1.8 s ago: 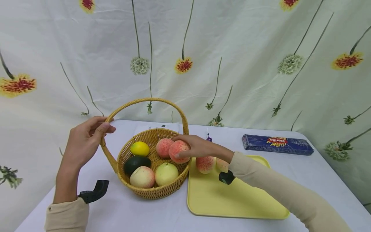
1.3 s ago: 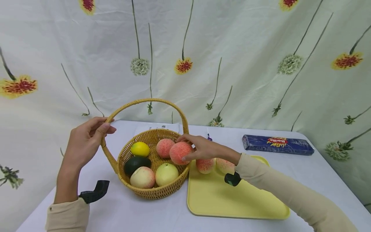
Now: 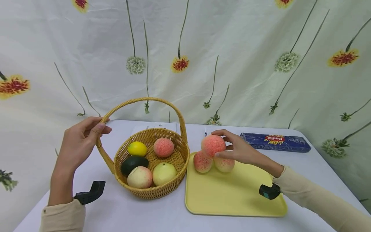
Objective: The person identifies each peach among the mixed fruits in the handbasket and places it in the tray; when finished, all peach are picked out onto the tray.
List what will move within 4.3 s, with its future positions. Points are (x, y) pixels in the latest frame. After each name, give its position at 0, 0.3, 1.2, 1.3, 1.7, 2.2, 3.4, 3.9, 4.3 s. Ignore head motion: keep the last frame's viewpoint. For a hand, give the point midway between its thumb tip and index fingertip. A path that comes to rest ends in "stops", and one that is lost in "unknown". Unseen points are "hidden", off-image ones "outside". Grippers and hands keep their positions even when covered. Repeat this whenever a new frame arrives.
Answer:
red-pink peach: (213, 146) (223, 146) (241, 148) (242, 148) (244, 151) (247, 154) (248, 160) (248, 162) (249, 163)
right hand: (205, 144) (215, 144) (233, 145) (233, 146) (236, 148) (239, 151) (239, 157) (239, 159) (240, 160)

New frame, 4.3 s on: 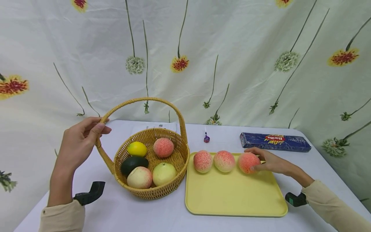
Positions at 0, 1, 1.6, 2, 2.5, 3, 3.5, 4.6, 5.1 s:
right hand: (240, 160) (240, 161) (230, 140) (217, 140) (193, 141) (176, 145) (164, 144) (152, 140) (151, 139)

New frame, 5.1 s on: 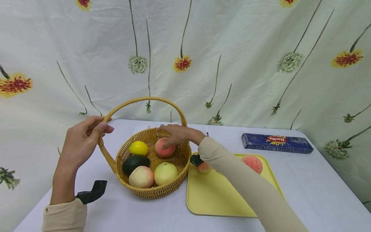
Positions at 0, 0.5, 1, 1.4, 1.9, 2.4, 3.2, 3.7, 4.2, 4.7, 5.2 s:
speckled pink peach: (165, 148) (165, 148) (165, 147) (165, 148) (167, 149) (167, 150) (165, 149) (166, 149) (168, 151) (171, 151) (173, 152)
right hand: (152, 139) (152, 140) (152, 143) (153, 145) (155, 145) (155, 145) (154, 144) (155, 145) (158, 146) (161, 147) (163, 147)

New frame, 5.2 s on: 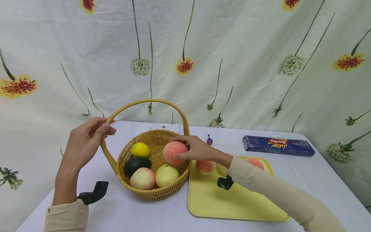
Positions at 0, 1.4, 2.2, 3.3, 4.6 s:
speckled pink peach: (175, 153) (189, 158) (202, 169) (206, 186) (208, 191)
right hand: (165, 149) (180, 153) (193, 164) (196, 181) (199, 185)

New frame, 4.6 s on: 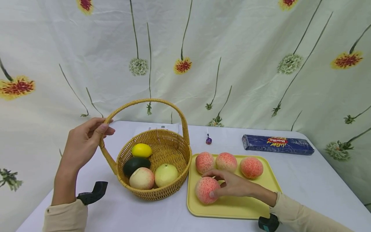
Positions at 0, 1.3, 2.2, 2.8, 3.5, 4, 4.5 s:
right hand: (198, 184) (198, 181) (171, 161) (147, 167) (135, 167) (133, 172) (133, 176)

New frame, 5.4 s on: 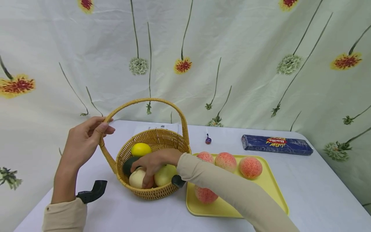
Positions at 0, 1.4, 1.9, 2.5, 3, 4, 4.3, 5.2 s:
cream and pink peach: (140, 179) (144, 162) (147, 160) (156, 156) (160, 155) (180, 161) (185, 160) (193, 168)
right hand: (130, 180) (134, 162) (139, 157) (145, 155) (150, 154) (169, 157) (175, 156) (183, 165)

